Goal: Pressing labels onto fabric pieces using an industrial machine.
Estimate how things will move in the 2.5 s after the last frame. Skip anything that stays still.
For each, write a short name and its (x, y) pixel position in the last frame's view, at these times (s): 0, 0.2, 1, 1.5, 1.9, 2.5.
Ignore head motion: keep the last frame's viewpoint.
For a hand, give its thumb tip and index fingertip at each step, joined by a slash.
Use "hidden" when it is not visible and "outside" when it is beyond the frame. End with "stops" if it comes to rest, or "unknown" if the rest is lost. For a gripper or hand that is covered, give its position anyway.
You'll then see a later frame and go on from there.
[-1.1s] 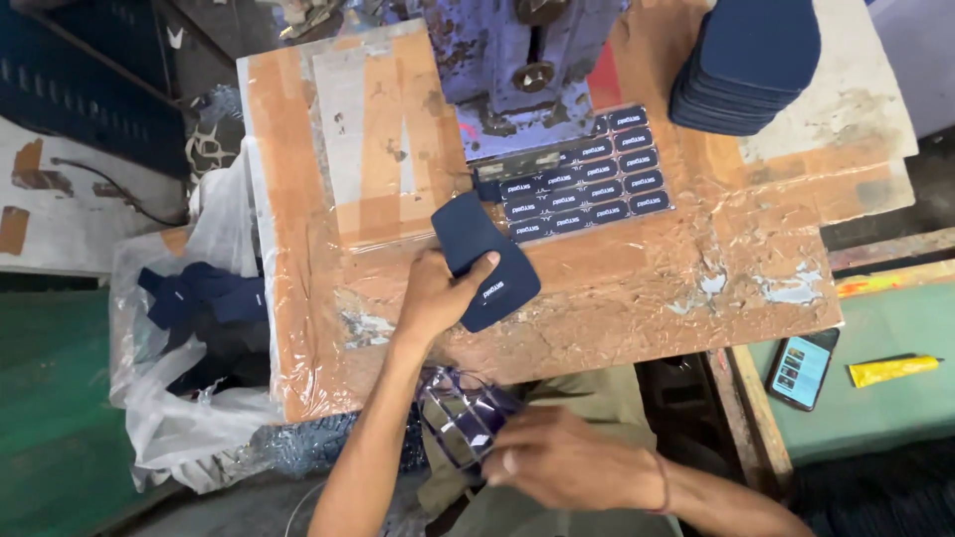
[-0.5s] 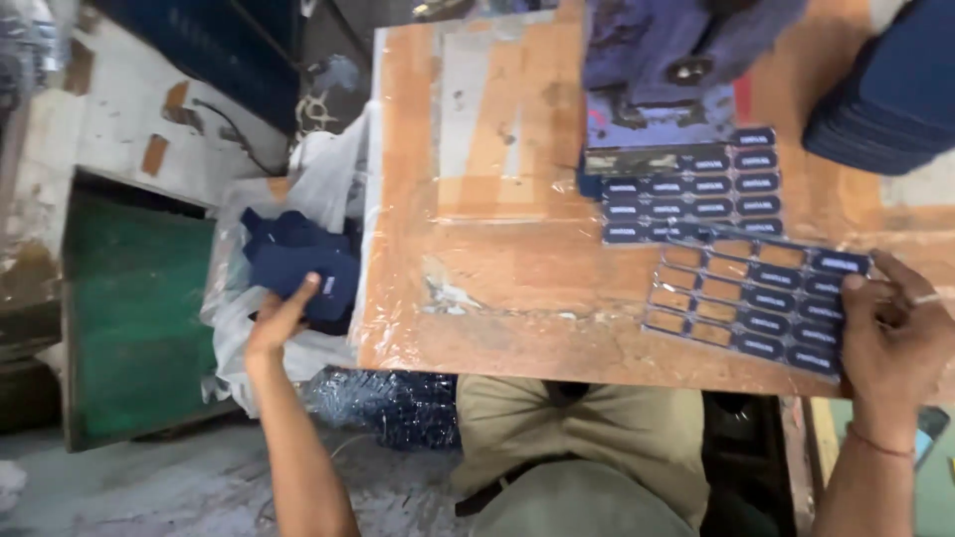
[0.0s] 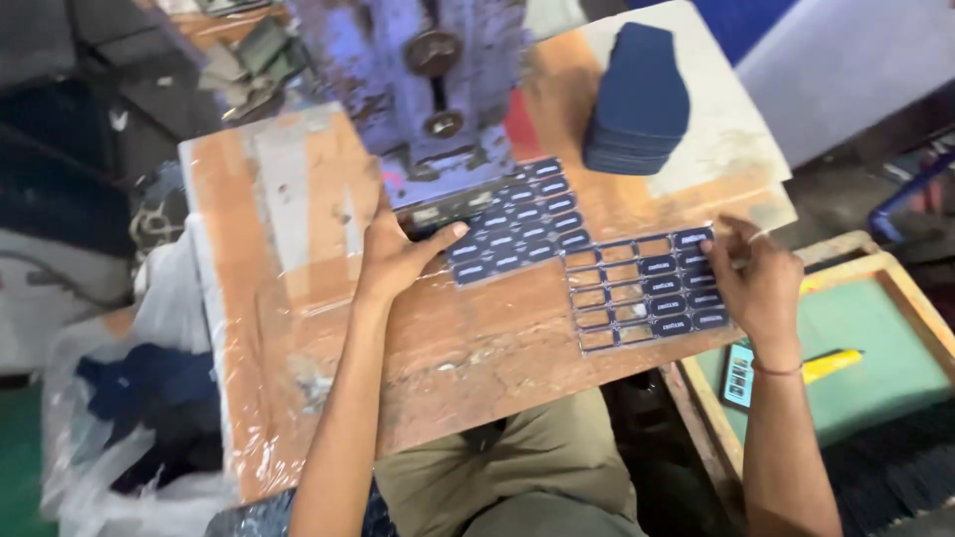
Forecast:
partly used label sheet: (648, 288) (661, 289) (661, 289) (661, 289) (718, 299) (486, 247)
full label sheet: (512, 222) (505, 223) (335, 328) (308, 344) stops
navy fabric piece: (431, 219) (419, 212) (228, 326) stops
plain navy fabric piece: (643, 81) (643, 81) (505, 261) (467, 220) (472, 220) hidden
left hand: (457, 230)/(413, 181) (459, 224)/(423, 176) (347, 318)/(263, 281) (473, 283)/(453, 241) (475, 284)/(453, 241) (490, 305)/(453, 244)
right hand: (706, 240)/(726, 214) (684, 157)/(721, 104) (523, 363)/(533, 296) (483, 284)/(487, 239) (766, 304)/(778, 295) (537, 255)/(538, 215)

